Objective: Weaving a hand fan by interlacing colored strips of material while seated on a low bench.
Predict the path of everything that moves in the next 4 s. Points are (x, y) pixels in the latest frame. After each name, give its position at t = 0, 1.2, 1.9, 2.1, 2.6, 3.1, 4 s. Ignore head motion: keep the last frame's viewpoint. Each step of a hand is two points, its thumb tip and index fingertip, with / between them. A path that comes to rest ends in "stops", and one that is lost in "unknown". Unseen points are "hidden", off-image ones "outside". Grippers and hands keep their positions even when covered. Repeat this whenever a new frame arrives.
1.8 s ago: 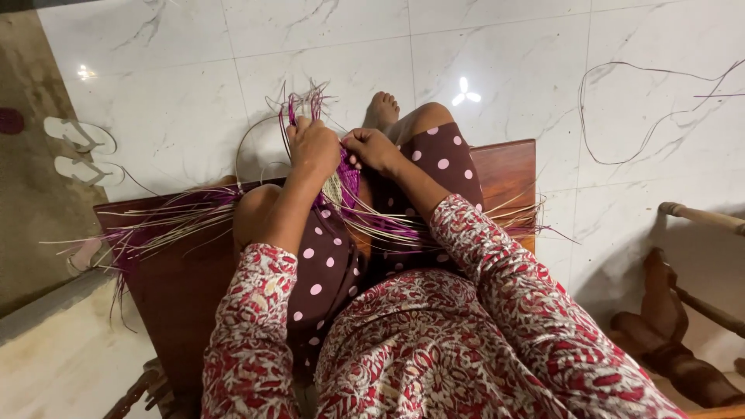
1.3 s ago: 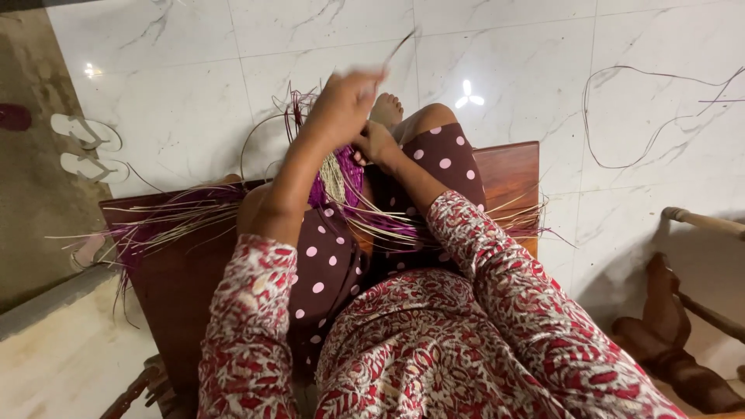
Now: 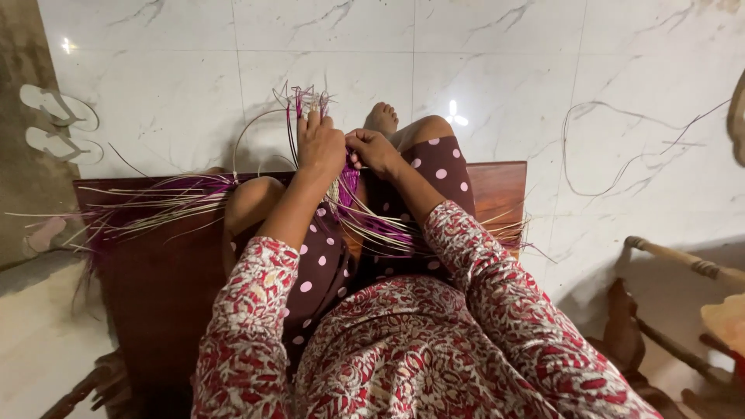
purple and cream woven fan: (340, 186) (326, 177) (317, 185) (318, 185) (330, 177) stops
single purple strip: hidden hidden hidden (259, 145) hidden hidden (310, 159)
left hand: (339, 142)/(337, 146) (214, 234)/(215, 232) (220, 168)/(204, 165) (272, 170)/(275, 173) (286, 172)/(293, 175) (295, 192)/(298, 189) (271, 182)/(268, 183)
right hand: (343, 139)/(341, 143) (333, 145)/(340, 138) (316, 157)/(315, 150) (299, 150)/(298, 148) (311, 139)/(313, 141) (291, 151)/(292, 147) (341, 152)/(342, 144)

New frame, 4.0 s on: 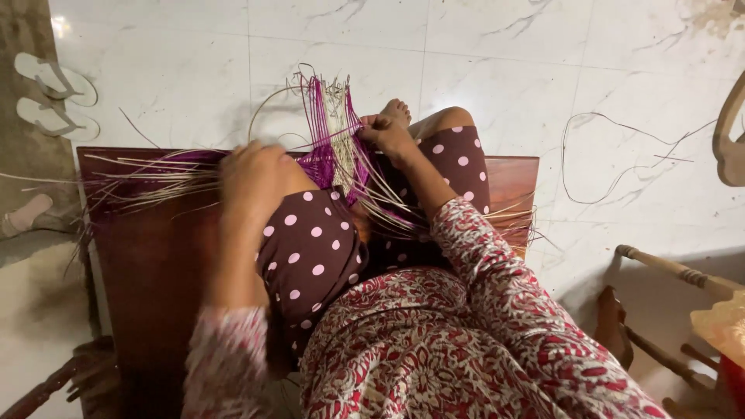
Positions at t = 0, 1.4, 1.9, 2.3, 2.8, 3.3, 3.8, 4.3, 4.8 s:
purple and cream woven fan: (339, 161) (337, 160) (332, 158) (333, 151) (336, 144) (338, 140) (336, 152) (342, 154) (343, 149)
single purple strip: (326, 139) (325, 140) (297, 169) (283, 175) (317, 142) (325, 140) hidden hidden hidden
single cream strip: hidden hidden hidden hidden hidden hidden (220, 225) (316, 144) (329, 133)
left hand: (288, 157)/(283, 158) (293, 177)/(289, 182) (277, 197)/(278, 203) (254, 197)/(259, 200) (223, 148)/(226, 160) (217, 224)/(224, 220) (228, 221)/(231, 216) (260, 137)/(258, 126) (311, 129)/(303, 132)
right hand: (355, 135)/(356, 127) (360, 128)/(356, 114) (327, 144)/(323, 146) (324, 164)/(306, 156) (323, 174)/(297, 159) (322, 182)/(295, 156) (348, 152)/(322, 135) (369, 132)/(363, 119) (366, 139)/(359, 120)

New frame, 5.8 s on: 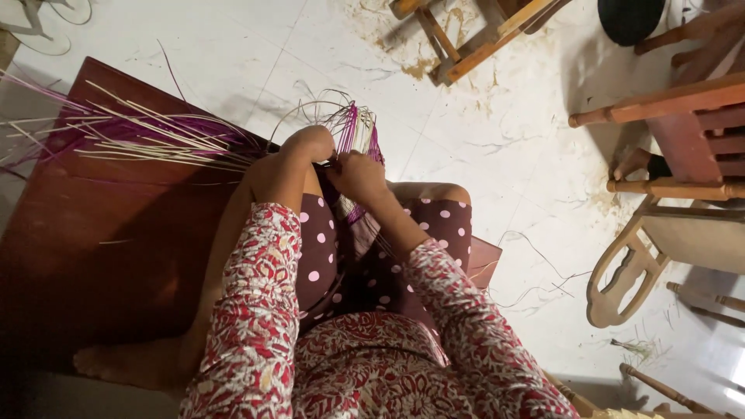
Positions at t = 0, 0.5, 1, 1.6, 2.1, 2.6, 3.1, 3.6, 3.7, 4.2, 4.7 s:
left hand: (330, 150)/(324, 149) (334, 154)/(326, 150) (332, 153)/(326, 147) (332, 152)/(324, 144) (330, 155)/(324, 146) (328, 156)/(326, 146) (330, 153)/(326, 145) (333, 143)/(334, 143) (335, 124)/(337, 131) (299, 22)/outside (327, 164)/(314, 163)
right hand: (327, 175)/(339, 174) (338, 171)/(346, 171) (331, 169)/(342, 168) (338, 166)/(344, 161) (340, 164)/(344, 171) (335, 153)/(343, 153) (330, 169)/(342, 169) (347, 147)/(349, 154) (347, 185)/(356, 186) (473, 326)/(460, 340) (384, 155)/(387, 136)

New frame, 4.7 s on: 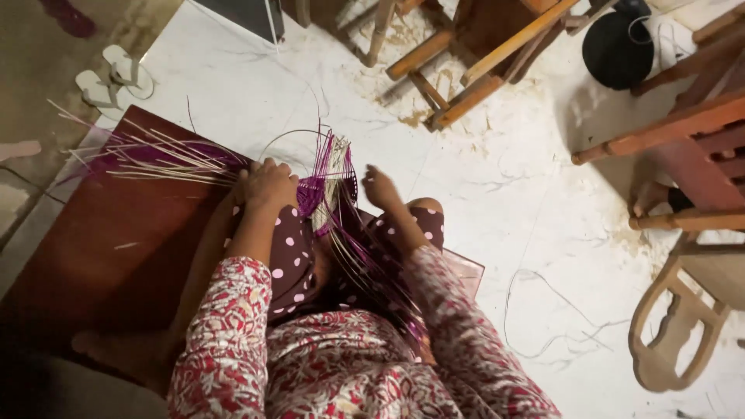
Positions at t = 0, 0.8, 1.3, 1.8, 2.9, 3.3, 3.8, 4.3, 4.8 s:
purple and cream woven fan: (327, 196) (332, 207) (332, 206) (333, 206) (342, 206) (342, 209) (342, 208) (342, 205) (336, 215)
single cream strip: (329, 177) (330, 185) (333, 185) (335, 185) (342, 187) stops
left hand: (295, 174)/(289, 175) (214, 182)/(219, 213) (257, 202)/(228, 200) (253, 192)/(239, 214) (251, 187)/(252, 210) (284, 168)/(286, 167) (316, 180)/(315, 182) (312, 179)/(312, 182) (302, 163)/(299, 166)
right hand: (362, 179)/(366, 164) (366, 195)/(364, 185) (365, 197)/(364, 185) (365, 197)/(363, 186) (368, 199)/(367, 187) (369, 205)/(368, 192) (369, 205)/(367, 197) (367, 205)/(367, 195) (366, 205)/(363, 192)

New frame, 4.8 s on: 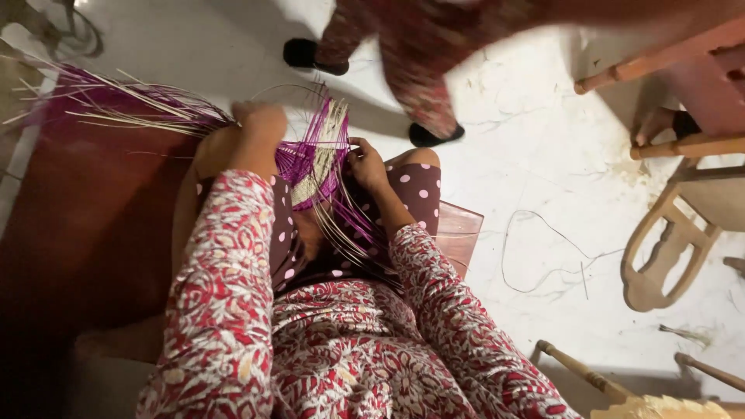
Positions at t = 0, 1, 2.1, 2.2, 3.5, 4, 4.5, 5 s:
left hand: (271, 116)/(269, 119) (195, 168)/(196, 169) (305, 150)/(306, 147) (304, 149)/(305, 145) (309, 143)/(306, 143) (307, 143)/(303, 142) stops
right hand: (348, 155)/(344, 141) (354, 154)/(349, 142) (354, 154)/(352, 143) (355, 155)/(352, 143) (300, 153)/(304, 153) (310, 156)/(318, 159) (308, 138)/(319, 140) (305, 152)/(318, 159)

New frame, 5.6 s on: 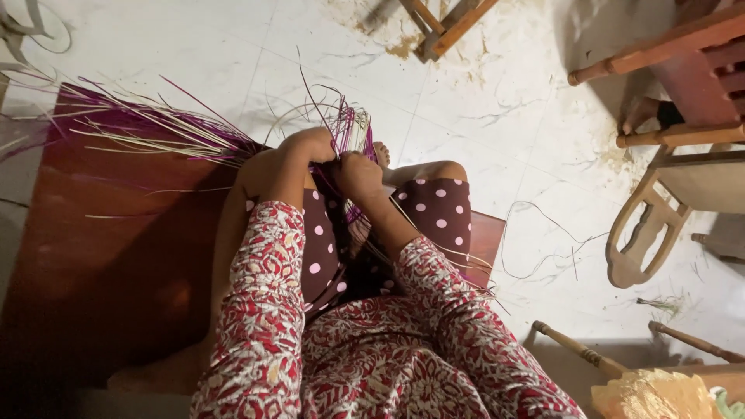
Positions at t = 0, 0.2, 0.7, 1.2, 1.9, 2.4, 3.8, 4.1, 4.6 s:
right hand: (332, 168)/(343, 169) (338, 171)/(344, 174) (335, 158)/(346, 156) (334, 171)/(344, 178) (330, 179)/(342, 185) (336, 156)/(343, 166) (342, 161)/(349, 162) (335, 168)/(346, 172) (351, 172)/(359, 174)

